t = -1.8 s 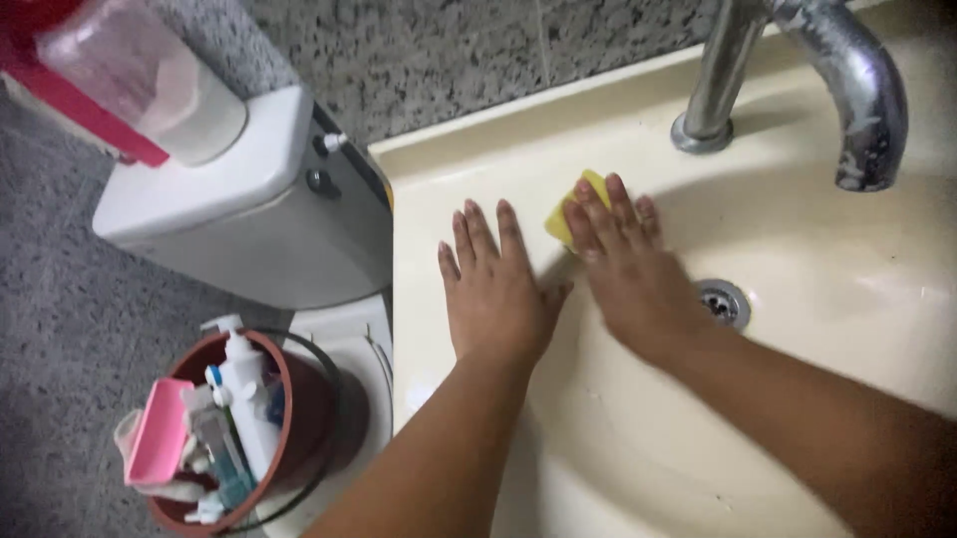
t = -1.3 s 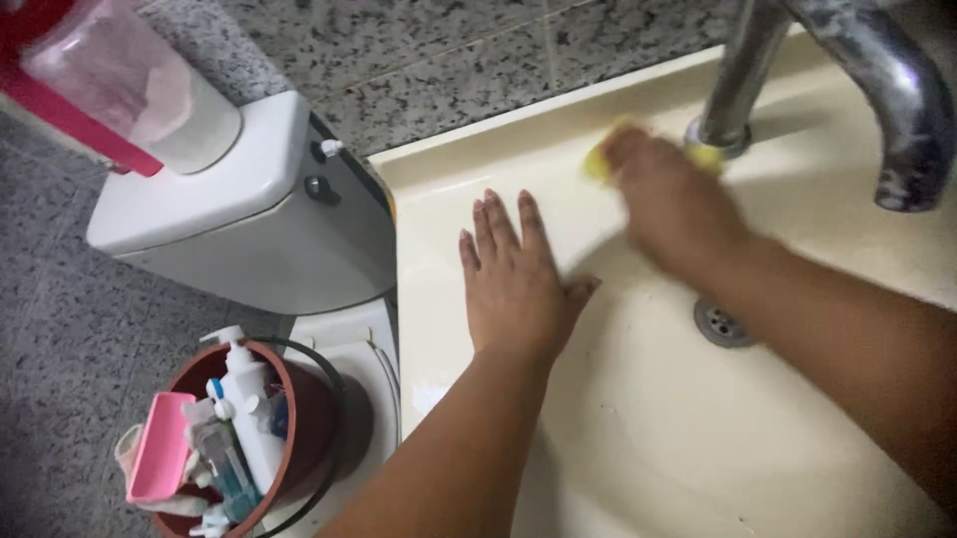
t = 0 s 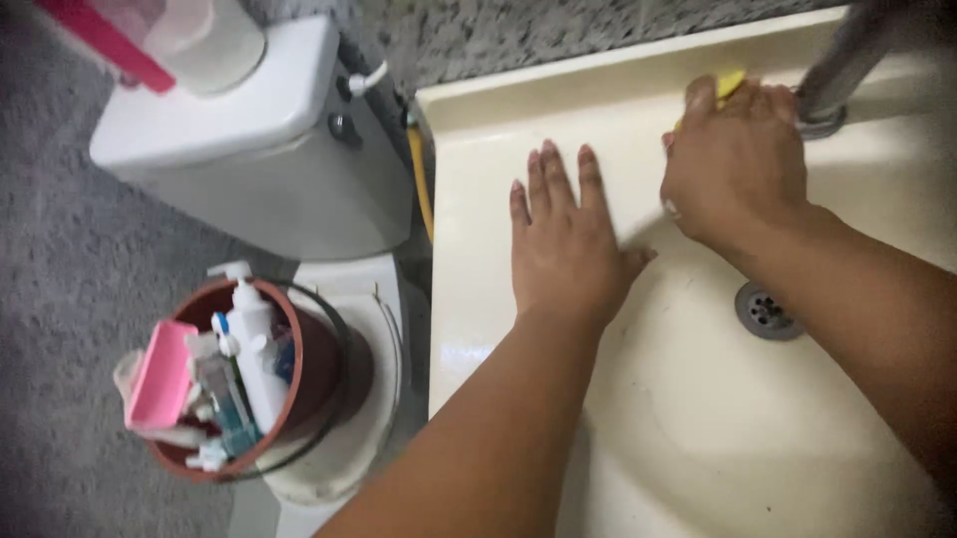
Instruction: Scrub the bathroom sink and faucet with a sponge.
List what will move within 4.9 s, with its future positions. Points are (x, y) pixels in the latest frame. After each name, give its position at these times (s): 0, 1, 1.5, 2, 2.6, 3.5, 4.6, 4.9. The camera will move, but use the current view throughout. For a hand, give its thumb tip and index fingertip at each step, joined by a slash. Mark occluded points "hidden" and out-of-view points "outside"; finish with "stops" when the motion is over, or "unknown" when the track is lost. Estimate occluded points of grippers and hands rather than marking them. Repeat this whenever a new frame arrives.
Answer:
yellow sponge with green scouring side: (721, 94) (726, 194) (750, 256) (735, 303) (788, 282) (750, 355) (810, 328) (798, 318)
left hand: (650, 254)/(580, 144) (668, 232)/(635, 152) (658, 236)/(635, 154) (644, 276)/(639, 153) (649, 276)/(645, 147) (655, 275)/(644, 138) (665, 275)/(636, 141) (668, 273)/(634, 141)
right hand: (669, 141)/(716, 91) (641, 234)/(746, 176) (706, 279)/(766, 243) (673, 335)/(723, 280) (777, 325)/(787, 299) (794, 406)/(749, 354) (839, 375)/(808, 320) (839, 370)/(809, 317)

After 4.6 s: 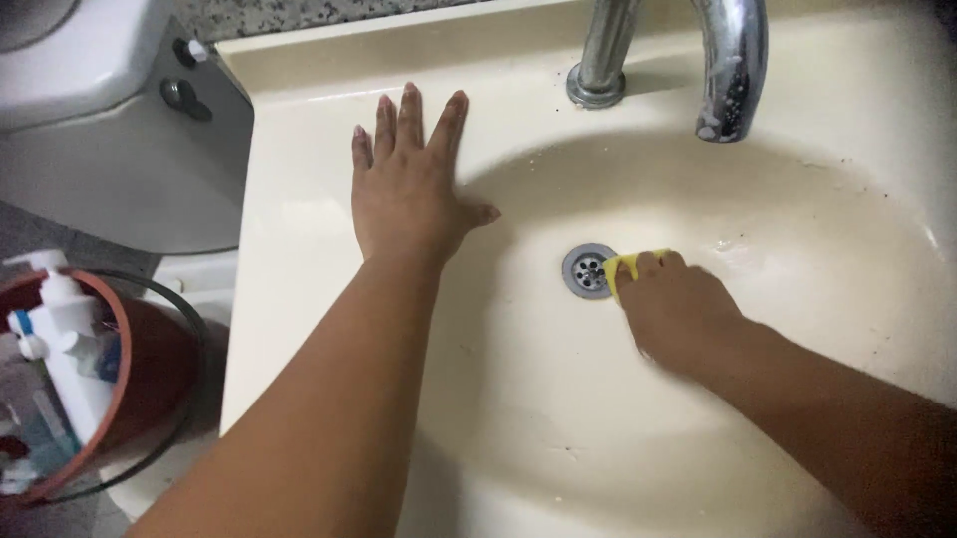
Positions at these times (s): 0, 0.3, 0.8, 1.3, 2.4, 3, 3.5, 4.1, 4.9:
yellow sponge with green scouring side: (631, 269) (623, 261) (632, 264) (612, 306) (616, 299) (620, 253) (621, 277) (608, 265) (623, 301)
right hand: (651, 307)/(631, 263) (652, 303)/(633, 260) (658, 298)/(647, 270) (649, 343)/(617, 312) (653, 342)/(625, 312) (636, 318)/(633, 290) (617, 278)/(604, 280) (627, 289)/(620, 273) (641, 340)/(625, 318)

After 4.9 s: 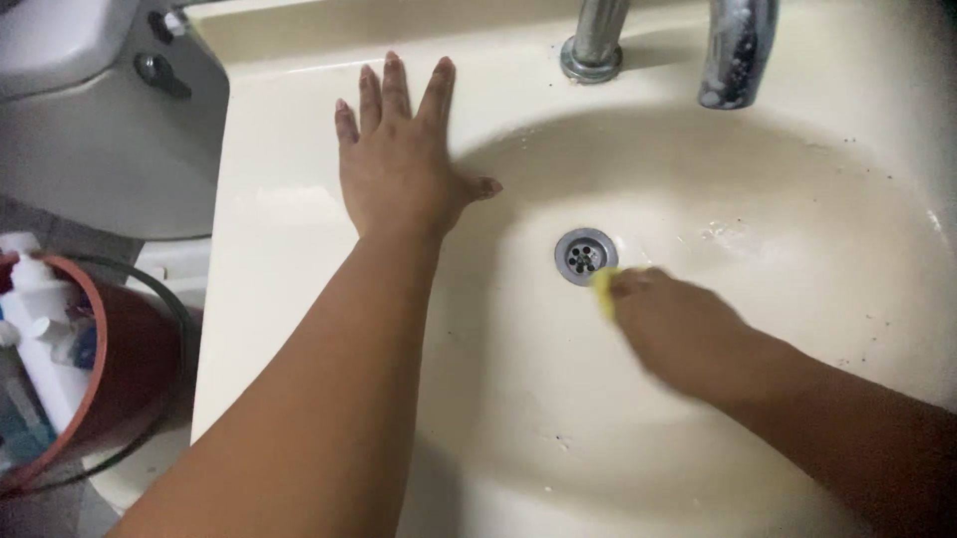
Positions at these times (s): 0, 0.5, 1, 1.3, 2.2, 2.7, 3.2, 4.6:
yellow sponge with green scouring side: (607, 290) (624, 265) (639, 270) (550, 253) (763, 249) (786, 348) (730, 348) (606, 59)
left hand: (493, 196)/(437, 58) (490, 201)/(429, 63) (495, 204)/(434, 67) (492, 204)/(433, 66) (533, 253)/(487, 159) (660, 442)/(606, 376) (629, 449)/(582, 390) (406, 249)/(343, 134)
right hand: (625, 329)/(609, 307) (635, 308)/(629, 290) (658, 299)/(655, 294) (575, 289)/(561, 259) (744, 341)/(745, 272) (782, 409)/(787, 364) (745, 397)/(749, 335) (594, 124)/(615, 48)

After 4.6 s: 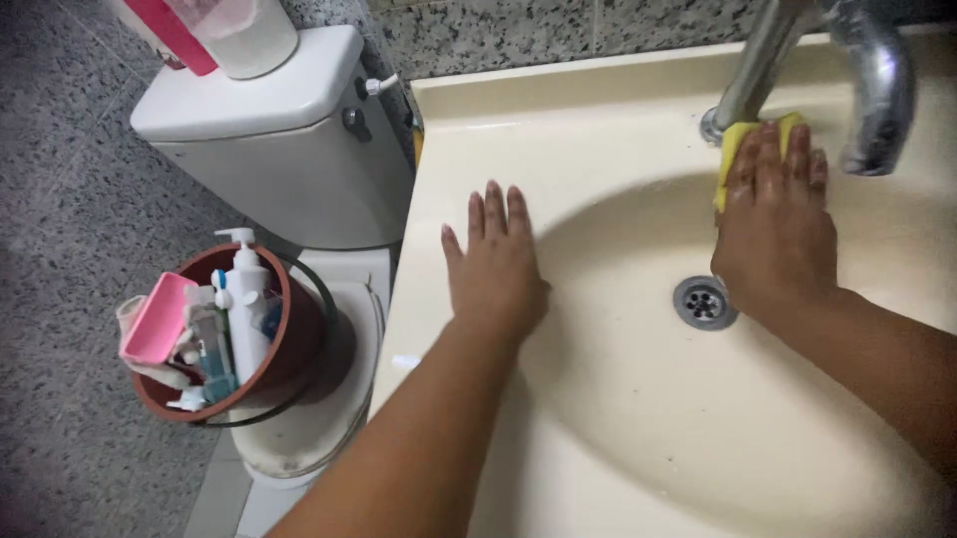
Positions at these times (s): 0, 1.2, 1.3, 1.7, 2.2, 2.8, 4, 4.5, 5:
yellow sponge with green scouring side: (752, 152) (473, 156) (485, 132) (491, 140) (442, 125) (693, 113) (478, 392) outside outside
left hand: (547, 287)/(517, 189) (460, 188)/(411, 171) (444, 172)/(432, 180) (417, 136)/(457, 173) (397, 119)/(485, 162) (480, 149)/(481, 159) (467, 319)/(434, 271) outside/(615, 444) outside/(669, 483)
right hand: (733, 206)/(762, 144) (486, 186)/(476, 148) (490, 172)/(482, 125) (512, 179)/(490, 135) (444, 177)/(440, 137) (573, 174)/(575, 160) (447, 485)/(449, 406) outside (614, 528)/outside

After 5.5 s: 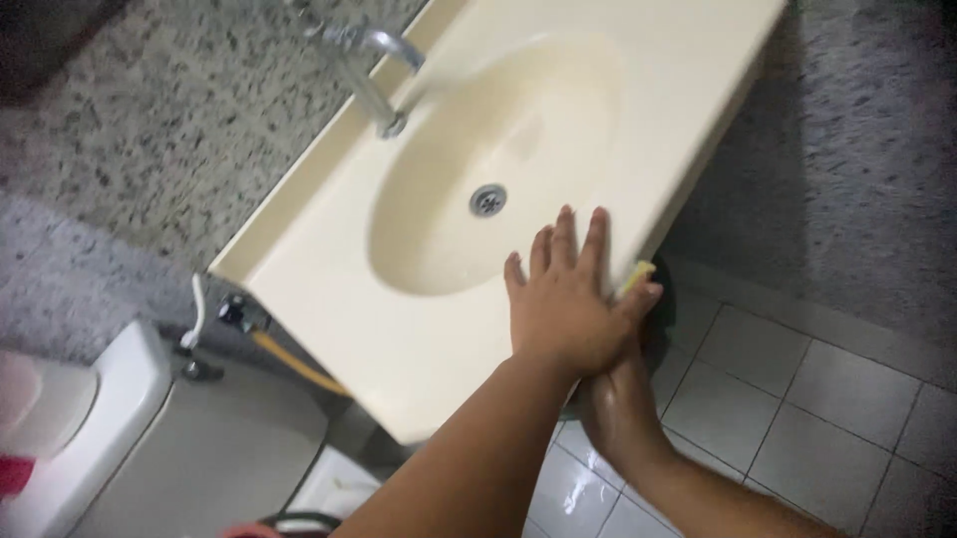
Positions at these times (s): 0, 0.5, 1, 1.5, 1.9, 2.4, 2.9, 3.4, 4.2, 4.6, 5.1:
yellow sponge with green scouring side: (637, 278) (644, 218) (651, 159) (658, 100) outside (654, 90) (457, 407) (501, 439) (364, 356) (304, 320) (285, 286)
left hand: (661, 275)/(598, 205) (735, 150)/(672, 114) (721, 160)/(667, 101) (697, 169)/(614, 128) (684, 215)/(603, 172) (640, 289)/(526, 254) (404, 419)/(408, 416) (410, 460)/(454, 430) (358, 404)/(424, 365) (343, 341)/(384, 329) (321, 316)/(299, 331)
right hand: (630, 305)/(598, 278) (677, 165)/(666, 169) (758, 49)/(724, 85) (682, 128)/(664, 84) (647, 71)/(640, 10) (648, 148)/(626, 111) (509, 436)/(487, 426) (560, 457)/(543, 425) (398, 343)/(401, 315) (325, 312)/(317, 308) (323, 284)/(304, 277)

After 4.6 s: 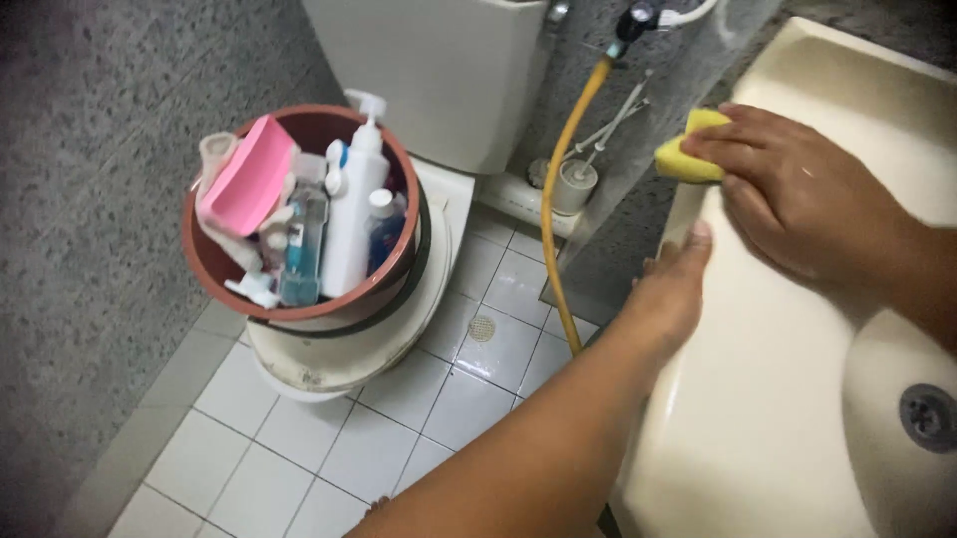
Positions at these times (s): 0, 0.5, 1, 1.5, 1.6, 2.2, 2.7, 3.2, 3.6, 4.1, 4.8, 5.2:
yellow sponge with green scouring side: (694, 149) (724, 95) (892, 132) (828, 399) (829, 391) (902, 457) outside (817, 406) (909, 335) outside (956, 377) (951, 396)
left hand: (700, 227)/(676, 243) (731, 187)/(674, 148) (757, 169)/(726, 107) (788, 252)/(785, 186) (812, 285)/(817, 223) outside/(899, 445) (829, 342)/(832, 278) (843, 347)/(856, 270) (843, 426)/(805, 347) (795, 285)/(870, 201) (813, 255)/(876, 172) (814, 253)/(877, 176)
right hand: (728, 184)/(712, 160) (748, 155)/(738, 116) (848, 182)/(877, 145) (827, 408)/(826, 443) (826, 387)/(808, 428) (951, 462)/(892, 502) outside (843, 441)/(827, 375) (886, 387)/(905, 312) outside (869, 397)/(879, 376) (912, 427)/(934, 391)

